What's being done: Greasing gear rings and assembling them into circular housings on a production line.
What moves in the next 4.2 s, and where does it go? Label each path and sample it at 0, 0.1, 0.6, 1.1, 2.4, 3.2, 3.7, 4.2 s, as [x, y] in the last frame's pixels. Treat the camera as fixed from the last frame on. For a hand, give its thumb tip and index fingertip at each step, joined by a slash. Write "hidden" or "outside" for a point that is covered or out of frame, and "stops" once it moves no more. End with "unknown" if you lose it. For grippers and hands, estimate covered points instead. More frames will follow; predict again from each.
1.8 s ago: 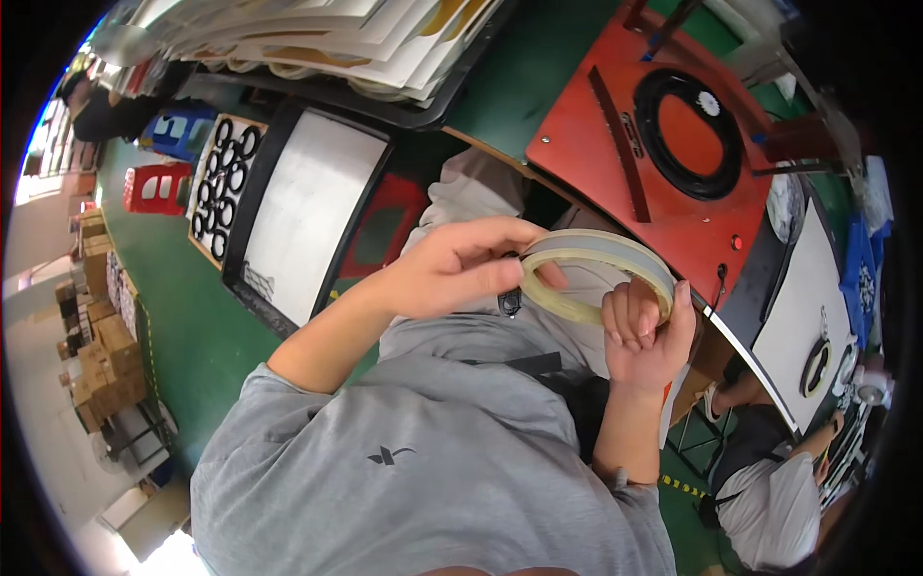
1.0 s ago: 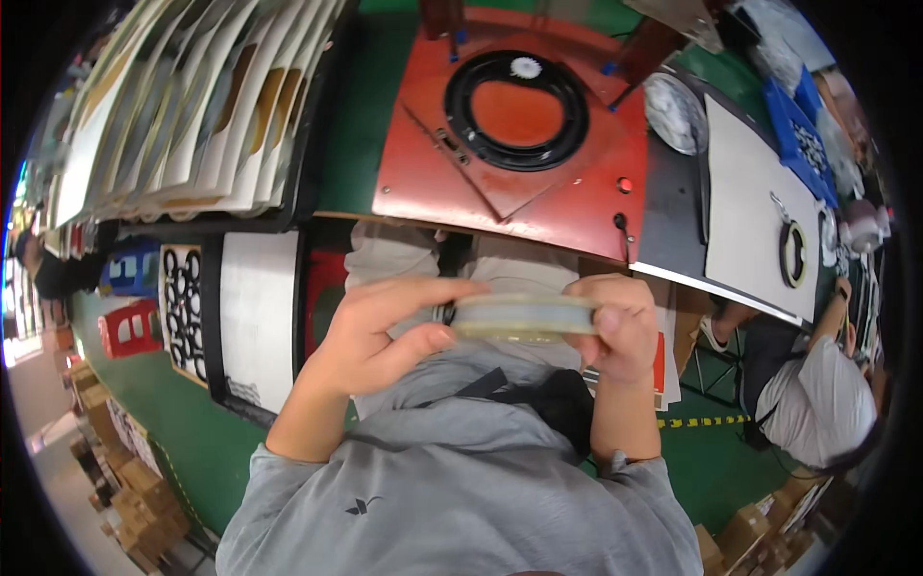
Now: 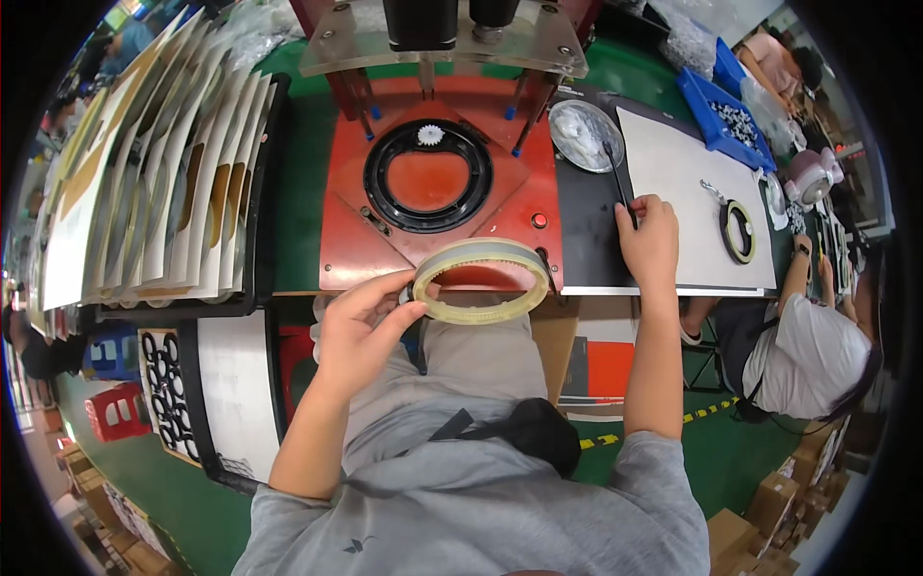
cream gear ring with grey band: [480, 282] [479, 280] [474, 280] [474, 289] [467, 369] [440, 341] [399, 300] [457, 183]
black grease brush: [620, 184] [618, 178] [618, 141] [639, 166] [532, 303] [644, 182] [629, 187] [608, 202]
left hand: [419, 311]/[420, 273] [416, 308]/[418, 270] [413, 307]/[418, 270] [411, 314]/[414, 274] [356, 355]/[355, 317] [362, 357]/[378, 328] [326, 327]/[321, 291] [395, 191]/[373, 187]
right hand: [625, 202]/[638, 205] [626, 201]/[639, 205] [637, 158]/[640, 158] [657, 188]/[656, 187] [622, 334]/[612, 306] [674, 227]/[658, 215] [633, 210]/[639, 199] [415, 245]/[425, 214]

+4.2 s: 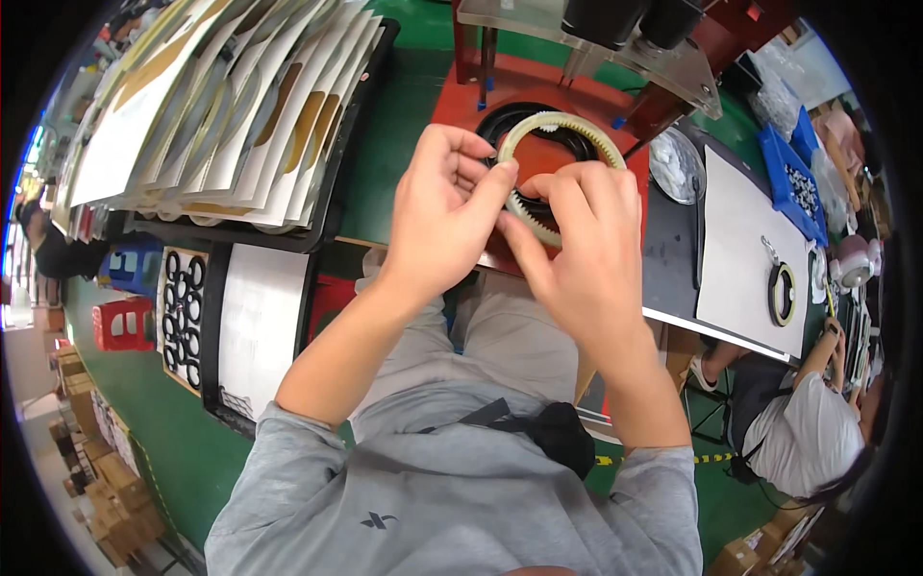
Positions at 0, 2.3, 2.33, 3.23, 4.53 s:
cream gear ring with grey band: [561, 176] [558, 144] [554, 145] [554, 143] [544, 137]
left hand: [508, 166]/[483, 156] [531, 178]/[527, 137] [509, 178]/[510, 138] [440, 193]/[422, 157] [493, 190]/[491, 181]
right hand: [517, 224]/[538, 197] [791, 191]/[802, 153] [791, 191]/[802, 153] [643, 225]/[647, 195] [562, 189]/[558, 172]

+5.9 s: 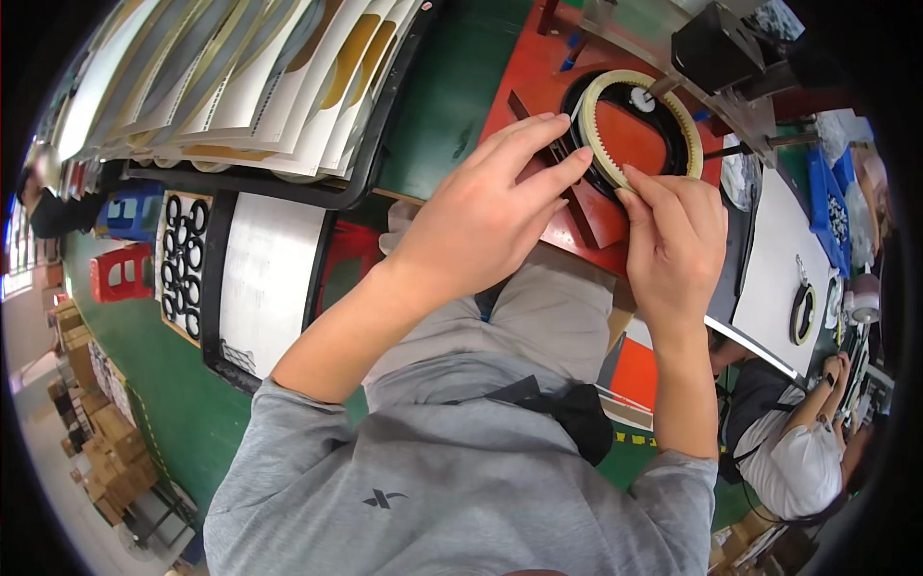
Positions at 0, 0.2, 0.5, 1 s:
left hand: [552, 196]/[588, 158] [554, 192]/[587, 153] [564, 158]/[576, 132] [586, 116]/[599, 89]

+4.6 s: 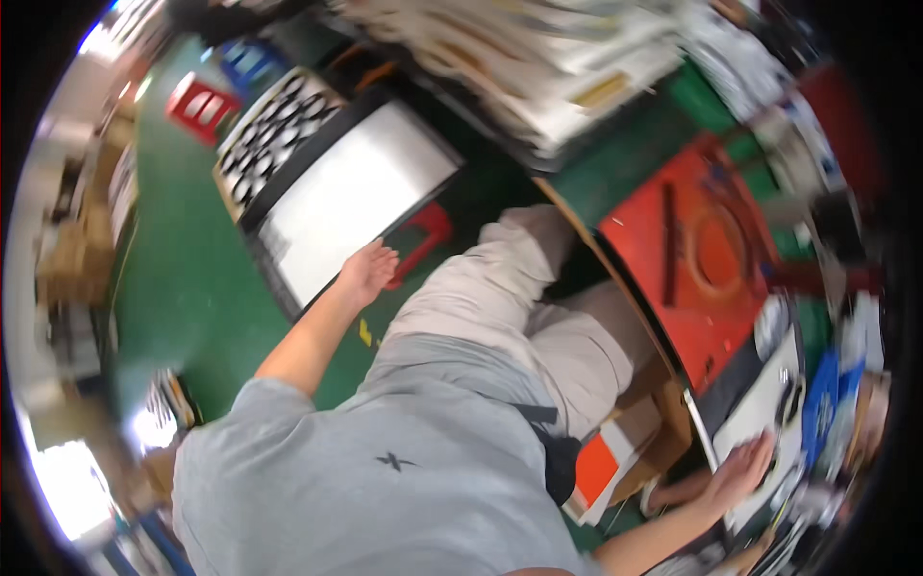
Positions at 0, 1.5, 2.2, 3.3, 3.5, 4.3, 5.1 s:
black tray with white liner: [350, 199] [287, 353] [345, 178] [414, 88] [384, 77] stops
red plastic stool: [421, 242] [421, 242] [421, 242] [421, 242] [421, 242] [385, 227] [378, 245]
left hand: [377, 239]/[388, 250] [305, 397]/[316, 381] [292, 184]/[328, 198] [404, 265]/[379, 238] [401, 271]/[376, 246] [366, 253]/[349, 245] [245, 266]/[253, 273]
right hand: [766, 445]/[767, 431] [502, 307]/[499, 301] [493, 185]/[496, 190] [452, 101]/[452, 112] [429, 96]/[448, 102] [476, 136]/[471, 147] [411, 117]/[412, 120]

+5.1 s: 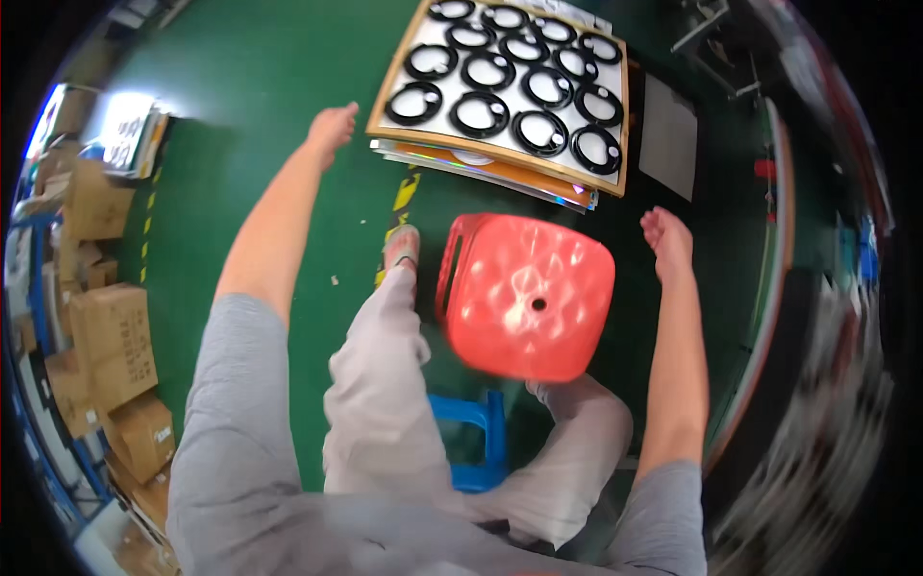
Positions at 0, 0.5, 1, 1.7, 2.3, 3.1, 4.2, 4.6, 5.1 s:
brown-edged board of black housings: [508, 84] [520, 118] [503, 125] [495, 95] [511, 98] [521, 96] [537, 92] stops
black circular housing with white pinion: [596, 150] [614, 183] [602, 185] [610, 187] [614, 194] [614, 187] [640, 333] [612, 437] [694, 556]
left hand: [359, 107]/[357, 119] [390, 64]/[398, 86] [381, 66]/[376, 89] [344, 85]/[341, 110] [352, 97]/[345, 128] [399, 141]/[389, 121] [579, 218]/[626, 200] [584, 211]/[626, 185] [572, 194]/[604, 185]
right hand: [657, 214]/[651, 212] [662, 155]/[647, 161] [669, 161]/[656, 172] [646, 144]/[638, 154] [640, 147]/[630, 167] [585, 208]/[597, 193] [606, 366]/[620, 356] [577, 480]/[589, 464] [650, 572]/[679, 566]

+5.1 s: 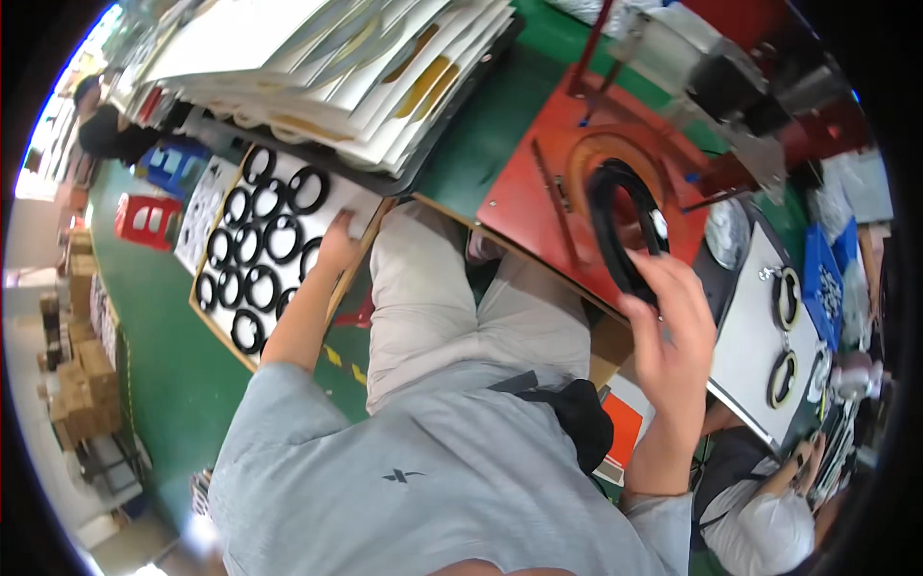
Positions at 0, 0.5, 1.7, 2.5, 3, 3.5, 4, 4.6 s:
black circular housing with white pinion: [629, 233] [680, 197] [633, 187] stops
cream gear ring with grey band: hidden hidden outside [477, 242] [533, 315] [612, 344] [639, 359] [628, 327]
left hand: [349, 239]/[350, 211] [330, 245]/[338, 231] outside [506, 240]/[425, 223] [507, 274]/[494, 310] [555, 325]/[582, 323] [583, 335]/[590, 323] [581, 319]/[593, 291]
right hand: [624, 301]/[635, 260] [751, 247]/[728, 216] [597, 247]/[616, 206] [521, 402]/[510, 380] [562, 345]/[540, 364] [687, 345]/[647, 387] [711, 361]/[669, 385] [731, 307]/[728, 305]

